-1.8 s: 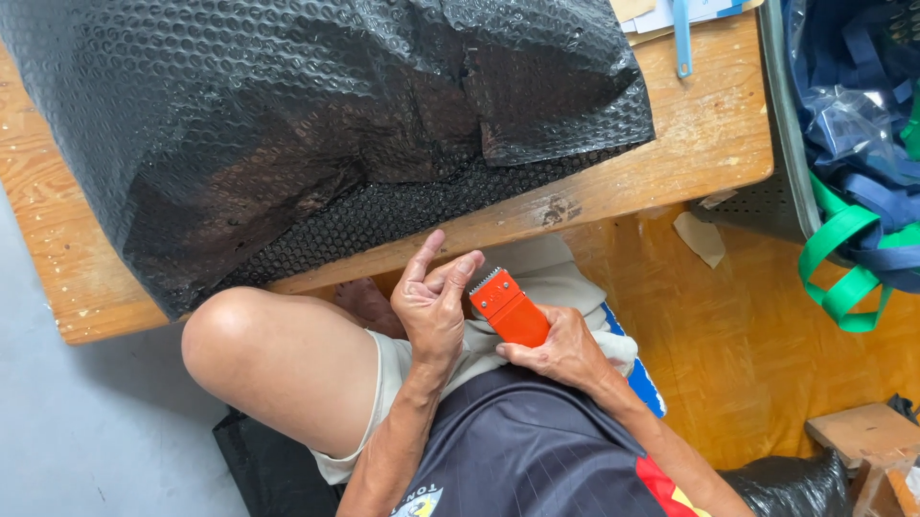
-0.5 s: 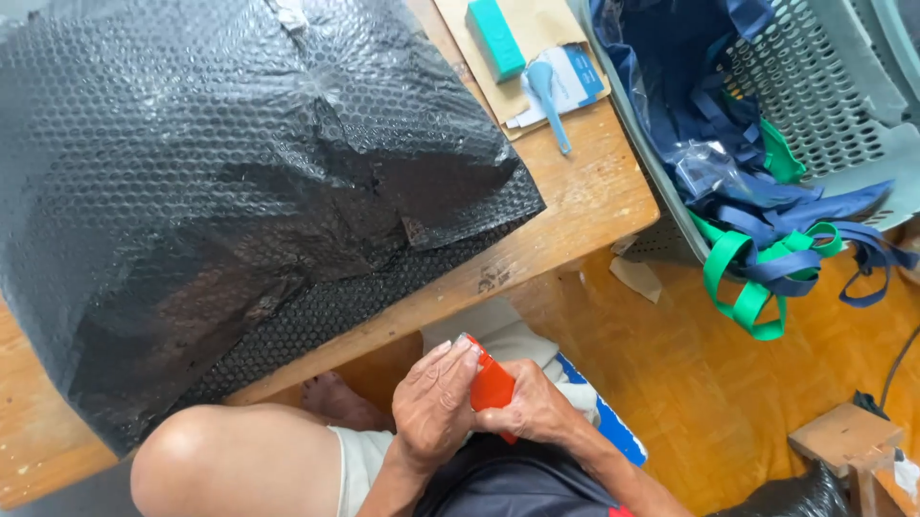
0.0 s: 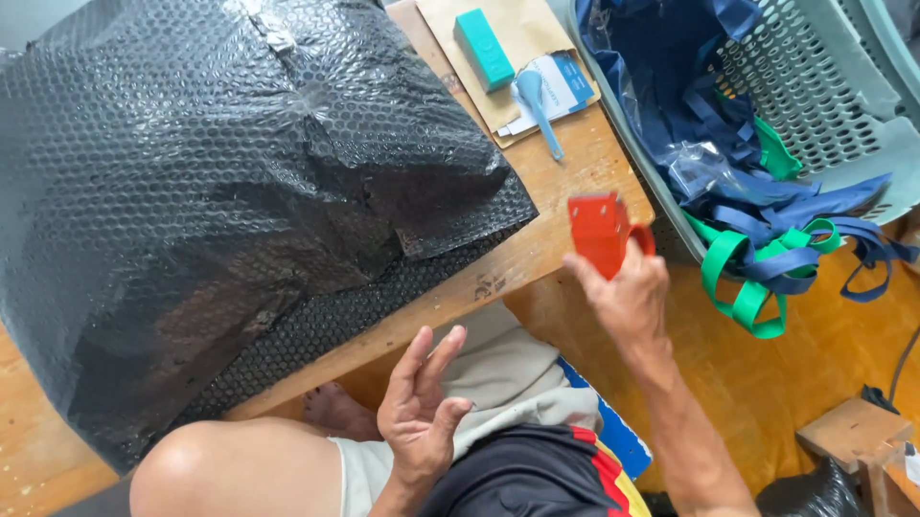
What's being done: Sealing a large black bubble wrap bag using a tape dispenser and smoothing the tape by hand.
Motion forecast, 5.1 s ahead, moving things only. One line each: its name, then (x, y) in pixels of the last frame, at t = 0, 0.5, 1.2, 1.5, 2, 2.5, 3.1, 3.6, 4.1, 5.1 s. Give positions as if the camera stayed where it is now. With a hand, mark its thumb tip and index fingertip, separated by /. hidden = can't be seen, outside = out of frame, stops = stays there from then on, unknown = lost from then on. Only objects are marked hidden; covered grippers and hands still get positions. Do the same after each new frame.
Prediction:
orange tape dispenser: (604, 234) (584, 147) (581, 156) stops
large black bubble wrap bag: (244, 201) (244, 201) (244, 201) (244, 201) (244, 201) (244, 201) (244, 201) (244, 201) (244, 201) (137, 264)
small strip of clear tape: hidden hidden (433, 336) (445, 342) (539, 313) (527, 283) (519, 280) (516, 279) (525, 281) hidden
left hand: (477, 407)/(429, 339) (467, 402)/(421, 338) (340, 396)/(391, 311) (391, 411)/(391, 312) (457, 405)/(390, 313) (449, 396)/(392, 317) (444, 391)/(394, 316) (441, 386)/(396, 317) (438, 379)/(397, 316) (277, 301)/(266, 279)
right hand: (567, 262)/(601, 253) (544, 165)/(587, 165) (443, 335)/(441, 306) (461, 343)/(473, 319) (542, 313)/(562, 300) (508, 286)/(543, 270) (512, 283)/(524, 255) (509, 281)/(522, 256) (507, 279)/(540, 251) (316, 286)/(303, 282)

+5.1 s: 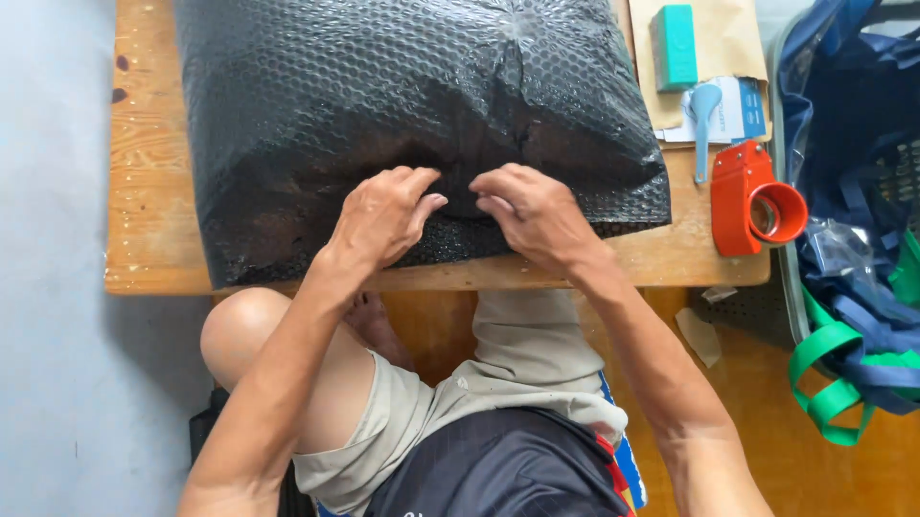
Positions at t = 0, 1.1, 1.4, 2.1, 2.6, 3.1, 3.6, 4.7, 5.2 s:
large black bubble wrap bag: (410, 108) (403, 94) (397, 96) (400, 81) (406, 72) (414, 68) (404, 89) (421, 71) (419, 86)
left hand: (440, 201)/(438, 178) (441, 217)/(461, 173) (467, 201)/(492, 167) (505, 201)/(533, 172) (572, 187)/(573, 172) (573, 182)/(574, 163) (534, 214)/(539, 180) (325, 223)/(320, 215) (329, 223)/(307, 215)
right hand: (487, 201)/(479, 193) (535, 192)/(536, 179) (528, 190)/(528, 170) (612, 169)/(673, 145) (620, 176)/(655, 164) (636, 169)/(660, 163) (552, 171)/(564, 156) (364, 205)/(332, 184) (412, 195)/(410, 182)

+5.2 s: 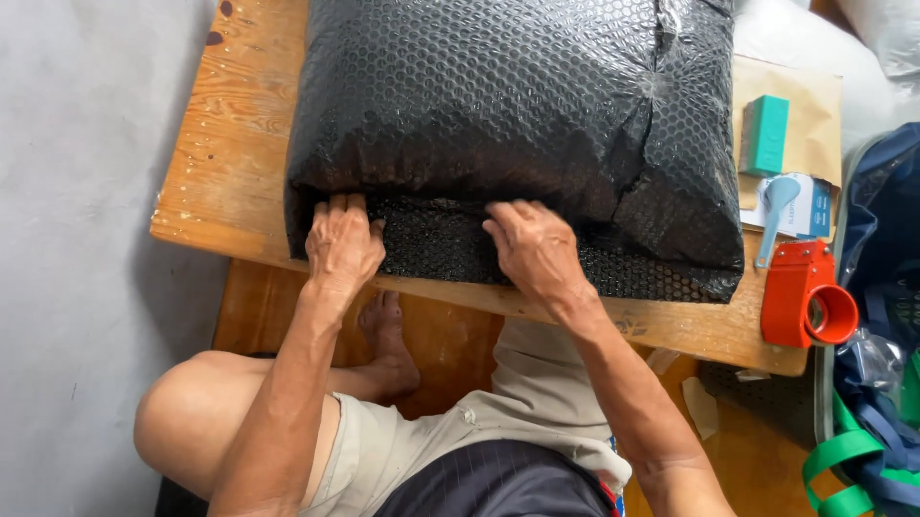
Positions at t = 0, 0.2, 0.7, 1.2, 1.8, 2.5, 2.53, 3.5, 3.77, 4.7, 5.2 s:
large black bubble wrap bag: (517, 122) (521, 120) (515, 112) (504, 100) (508, 111) (504, 125) (505, 124) (502, 132) (507, 135) stops
left hand: (380, 228)/(359, 214) (391, 242)/(373, 224) (417, 224)/(400, 205) (421, 232)/(401, 200) (417, 228)/(399, 196) (424, 218)/(400, 202) (426, 219)/(400, 203) (440, 247)/(413, 239) (482, 218)/(471, 228) (510, 220)/(493, 205) (544, 274)/(528, 236)
right hand: (485, 226)/(485, 212) (504, 222)/(503, 201) (543, 252)/(550, 230) (567, 235)/(581, 207) (578, 231)/(587, 223) (599, 212)/(585, 236) (599, 212)/(584, 236) (521, 286)/(529, 266) (484, 293)/(487, 280) (572, 253)/(557, 254) (573, 243)/(557, 245)

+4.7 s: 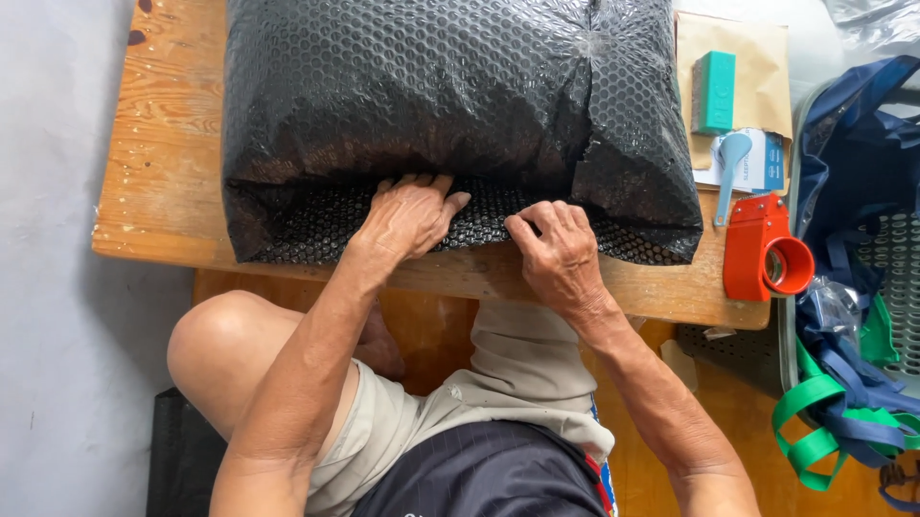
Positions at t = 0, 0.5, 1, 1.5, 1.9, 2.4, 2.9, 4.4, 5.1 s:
large black bubble wrap bag: (453, 101) (451, 97) (444, 96) (436, 98) (433, 95) (443, 84) (449, 82) (446, 52) (438, 51)
left hand: (464, 194)/(449, 181) (501, 245)/(482, 208) (489, 208)/(498, 202) (490, 217)/(503, 212) (492, 210)/(502, 203) (483, 194)/(493, 184) (490, 185)/(488, 184) (375, 164)/(366, 143) (374, 155)/(364, 145)
right hand: (524, 221)/(510, 224) (523, 210)/(508, 214) (575, 199)/(570, 193) (547, 206)/(538, 188) (539, 201)/(544, 185) (563, 173)/(574, 178) (570, 160)/(573, 162) (565, 159)/(571, 158) (556, 149)/(568, 152)

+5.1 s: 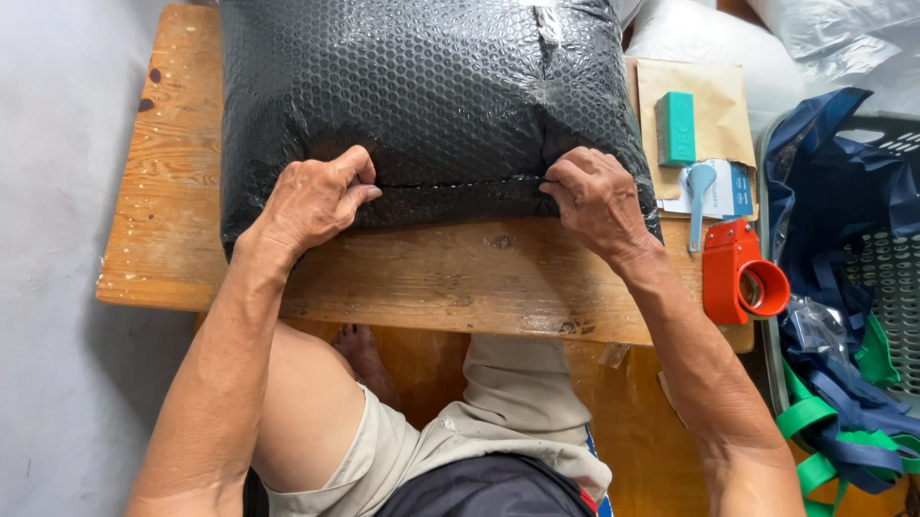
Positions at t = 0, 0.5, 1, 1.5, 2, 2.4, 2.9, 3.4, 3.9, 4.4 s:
large black bubble wrap bag: (428, 93) (426, 98) (435, 92) (431, 94) (432, 102) (429, 111) (470, 149) (474, 146) (443, 141) (422, 125)
small strip of clear tape: (614, 355) (614, 355) (614, 355) (614, 355) (614, 355) (614, 355) (614, 355) (627, 353) (634, 344) (391, 244)
left hand: (374, 186)/(364, 178) (370, 186)/(355, 177) (376, 184)/(366, 174) (380, 196)/(366, 197) (377, 188)/(369, 171) (374, 182)/(371, 169) (376, 182)/(373, 168) (379, 182)/(376, 168) (383, 187)/(380, 166) (380, 197)/(381, 179)
right hand: (542, 175)/(552, 177) (539, 173)/(558, 159) (547, 167)/(561, 165) (549, 170)/(563, 167) (549, 172)/(563, 169) (555, 175)/(568, 174) (669, 267)/(679, 261) (625, 374)/(613, 369) (632, 362)/(632, 357) (423, 242)/(420, 243)

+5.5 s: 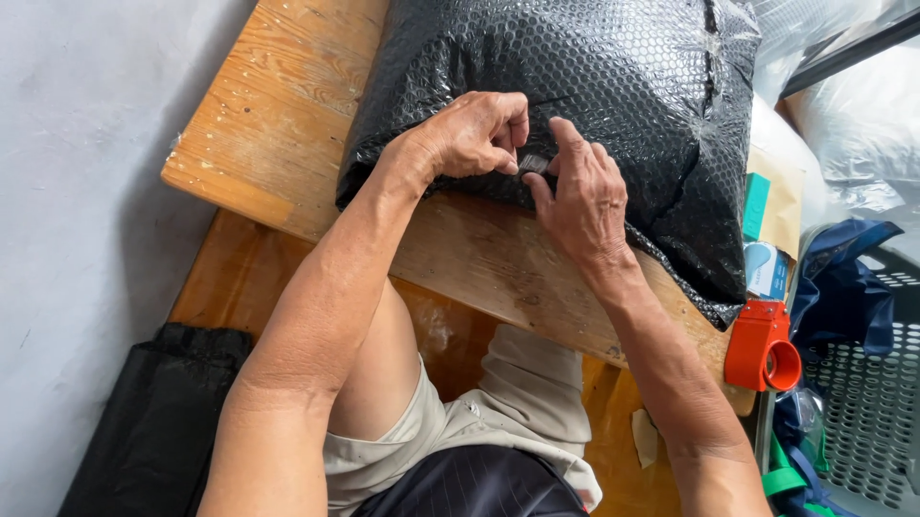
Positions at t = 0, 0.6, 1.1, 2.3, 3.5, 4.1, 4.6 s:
small strip of clear tape: (533, 165) (528, 169) (527, 159) (525, 153) (517, 158) (510, 164) (510, 164)
left hand: (509, 169)/(513, 147) (509, 170)/(513, 146) (504, 164)/(508, 135) (499, 151)/(511, 121) (503, 153)/(498, 92) (621, 236)/(626, 212) (598, 261)/(648, 226)
right hand: (536, 175)/(556, 124) (520, 173)/(545, 167) (517, 149)/(567, 133) (505, 172)/(562, 127) (538, 150)/(559, 133) (624, 257)/(646, 241) (645, 256)/(645, 264)

